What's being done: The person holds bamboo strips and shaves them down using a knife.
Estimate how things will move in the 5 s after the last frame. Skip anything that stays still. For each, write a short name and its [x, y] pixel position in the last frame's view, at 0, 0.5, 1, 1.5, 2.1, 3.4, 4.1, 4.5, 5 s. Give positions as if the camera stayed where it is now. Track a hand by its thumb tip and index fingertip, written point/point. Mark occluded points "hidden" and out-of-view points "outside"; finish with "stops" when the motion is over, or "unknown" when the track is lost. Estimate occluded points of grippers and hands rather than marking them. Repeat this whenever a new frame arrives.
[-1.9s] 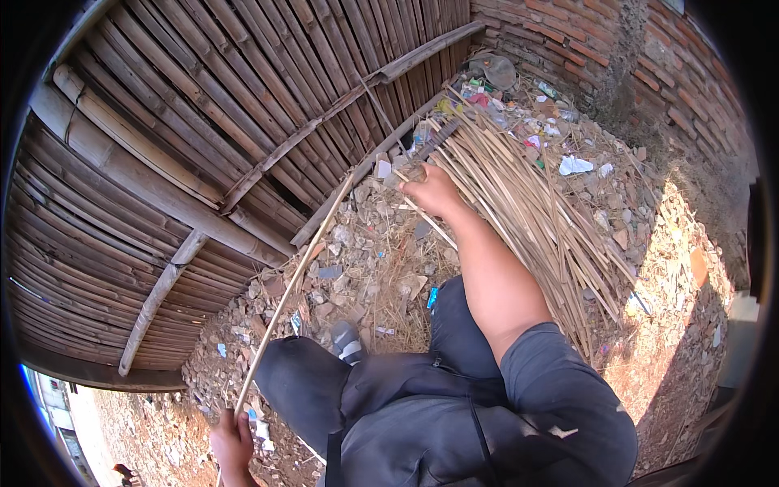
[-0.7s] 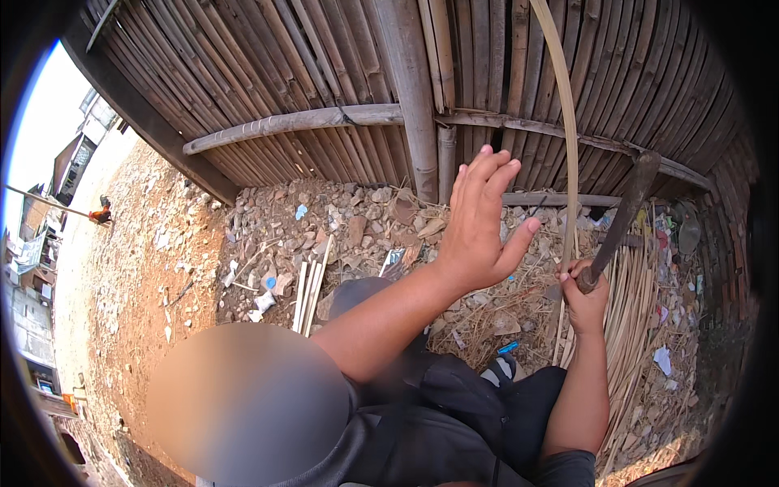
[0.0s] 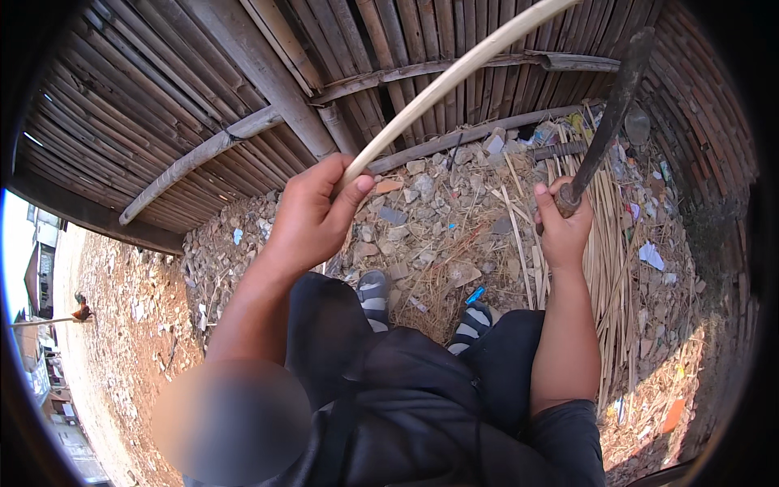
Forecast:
long knife with dark blade: [602, 136] [399, 181] [363, 249] [367, 227] [444, 163] [453, 168] [412, 196] [418, 200] [396, 213]
thin bamboo strip: [396, 125] [340, 251] [345, 283] [357, 265] [370, 246] [377, 249] [373, 243] [366, 254] [360, 258]
left hand: [369, 180]/[363, 181] [274, 339]/[271, 346] [274, 346]/[268, 352] [274, 342]/[267, 352] [275, 333]/[268, 346] [277, 343]/[268, 353] [272, 343]/[266, 351] [256, 356]/[254, 358] [278, 352]/[273, 361]
right hand: [539, 185]/[551, 192] [449, 229]/[462, 223] [426, 277]/[426, 260] [431, 262]/[427, 243] [465, 235]/[470, 213] [475, 241]/[477, 214] [457, 246]/[461, 217] [466, 245]/[469, 219] [451, 258]/[454, 231]

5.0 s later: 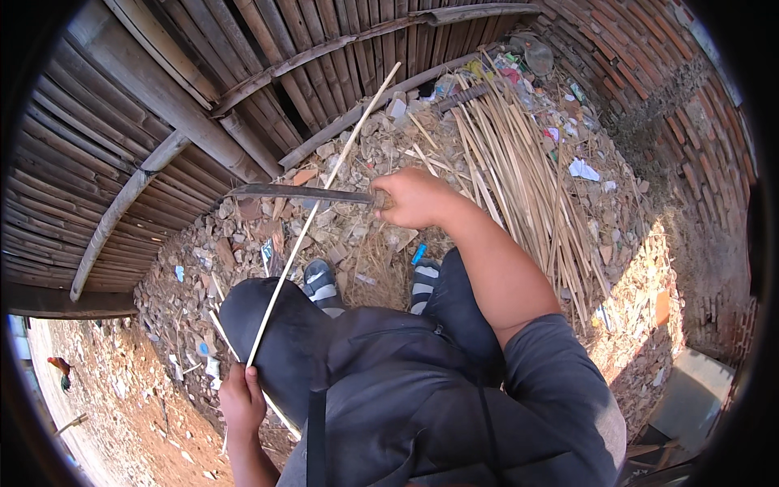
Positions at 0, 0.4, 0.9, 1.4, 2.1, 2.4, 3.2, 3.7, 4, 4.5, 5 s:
long knife with dark blade: [316, 194] [332, 169] [322, 188] [307, 204] [341, 140] [307, 211] [340, 151] [337, 149] [342, 145] [350, 135] [346, 132]
thin bamboo strip: [296, 248] [296, 262] [305, 261] [303, 254] [304, 253] [307, 254] [308, 257] [309, 255] [301, 260] stops
right hand: [381, 219]/[376, 194] [387, 200]/[383, 179] [388, 215]/[377, 193] [375, 220]/[368, 194] [390, 188]/[385, 169] [379, 221]/[374, 204] [391, 193]/[388, 171] [390, 199]/[390, 172] [388, 200]/[387, 176] [391, 193]/[388, 173] [386, 190]/[387, 170]

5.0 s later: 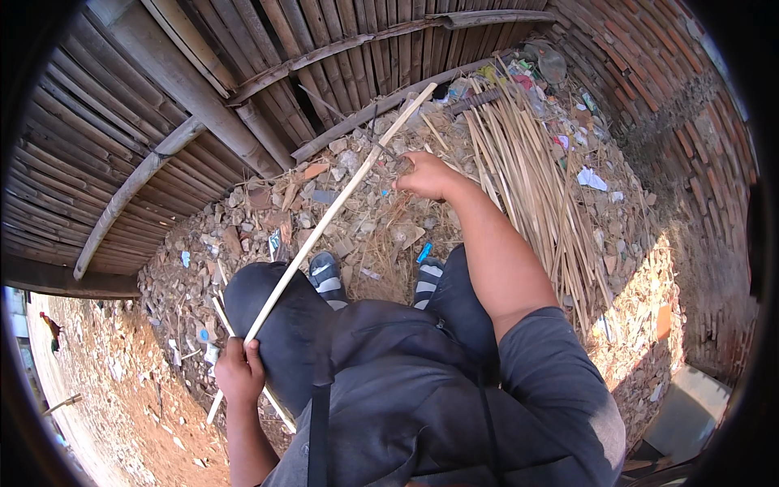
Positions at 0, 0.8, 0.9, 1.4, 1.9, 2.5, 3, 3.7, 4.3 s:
long knife with dark blade: [358, 128] [338, 166] [375, 126] [409, 105] [439, 93] [534, 175] [507, 242] [498, 234] [562, 233]
thin bamboo strip: [307, 246] [312, 242] [306, 253] [308, 253] [216, 310] hidden hidden hidden hidden
left hand: [252, 340]/[244, 354] [252, 341]/[244, 355] [253, 339]/[244, 354] [253, 345]/[245, 357] [235, 403]/[239, 411] [267, 396]/[270, 404] [259, 373]/[263, 380] [258, 387]/[261, 392] [189, 325]/[189, 320]
right hand: [393, 186]/[396, 167] [399, 204]/[393, 185] [406, 183]/[404, 168] [427, 161]/[432, 153] [441, 149]/[447, 146] [527, 206]/[532, 209] [508, 276]/[516, 273] [506, 265]/[512, 259] [561, 279]/[563, 271]

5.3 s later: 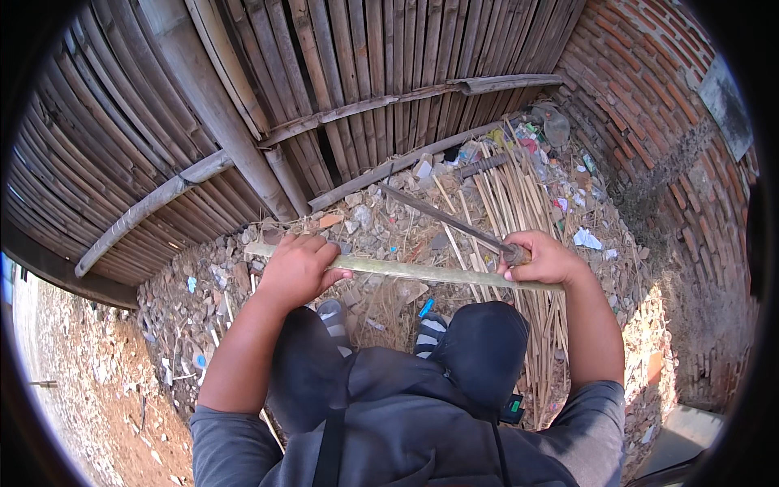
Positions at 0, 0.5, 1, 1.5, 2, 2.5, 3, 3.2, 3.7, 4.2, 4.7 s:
long knife with dark blade: [456, 224] [335, 231] [319, 288] [320, 279] [314, 289] [313, 285] [311, 285] [326, 248] [340, 233] [333, 241] [328, 261]
wide bamboo strip with green back: [408, 270] [299, 294] [301, 307] stops
left hand: [345, 271]/[329, 256] [264, 370]/[255, 385] [270, 376]/[255, 386] [271, 375]/[255, 383] [269, 374]/[254, 384] [265, 369]/[252, 384] [272, 373]/[252, 383] stops
right hand: [509, 274]/[506, 260] [390, 262]/[395, 242] [377, 294]/[374, 277] [380, 287]/[374, 269] [376, 296]/[369, 276] [376, 292]/[369, 274] [367, 298]/[366, 280] [369, 285]/[368, 269] [383, 268]/[383, 252] [375, 273]/[376, 252] [379, 283]/[378, 265]

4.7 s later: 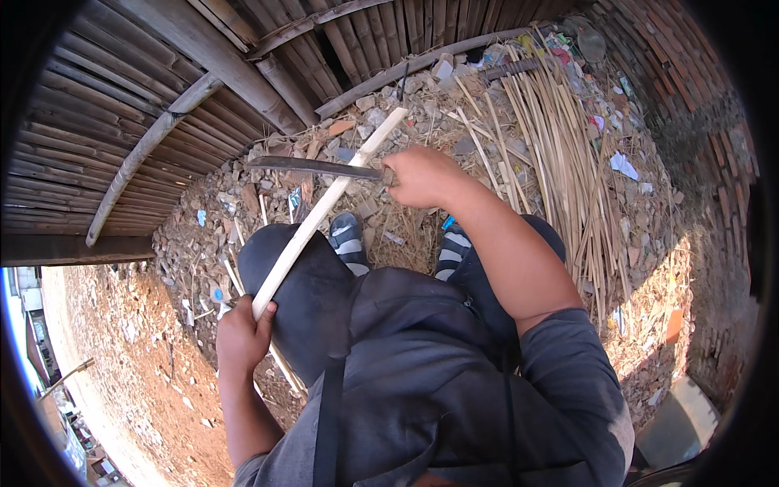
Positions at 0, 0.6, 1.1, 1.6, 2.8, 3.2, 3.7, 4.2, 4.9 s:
long knife with dark blade: [333, 169] [357, 143] [348, 152] [363, 125] [319, 193] [310, 215] [312, 203] [325, 182] [352, 127]
left hand: [274, 305]/[255, 315] [275, 305]/[255, 309] [275, 305]/[256, 310] [274, 302]/[255, 309] [271, 316]/[262, 333] [271, 317]/[258, 332] stops
right hand: [394, 192]/[393, 172] [413, 173]/[409, 156] [407, 188]/[405, 173] [412, 164]/[414, 147] [392, 203]/[383, 180] [384, 217]/[373, 199] [380, 212]/[378, 194] [392, 202]/[387, 180] [404, 166]/[402, 147]

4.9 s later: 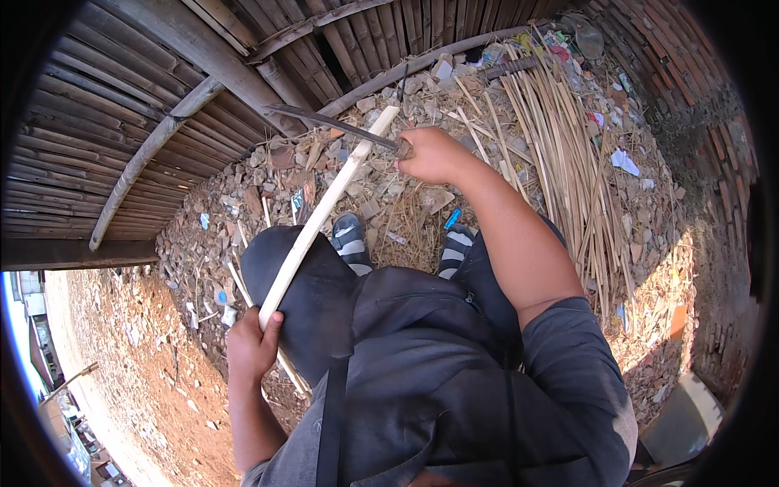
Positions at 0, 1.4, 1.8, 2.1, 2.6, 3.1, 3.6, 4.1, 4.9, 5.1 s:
long knife with dark blade: [348, 128] [364, 100] [351, 118] [318, 171] [315, 185] [313, 200] [305, 209] [310, 189] [334, 149] [317, 175]
left hand: [281, 312]/[261, 329] [282, 312]/[261, 326] [282, 310]/[262, 326] [281, 311]/[261, 327] [281, 310]/[261, 323] [275, 304]/[260, 320] [267, 298]/[260, 315] stops
right hand: [401, 165]/[399, 146] [410, 151]/[414, 131] [403, 165]/[404, 141] [388, 194]/[384, 173] [386, 201]/[381, 180] [390, 203]/[380, 184] [379, 206]/[370, 192] [384, 199]/[378, 182] [401, 170]/[397, 158] [389, 190]/[383, 175]

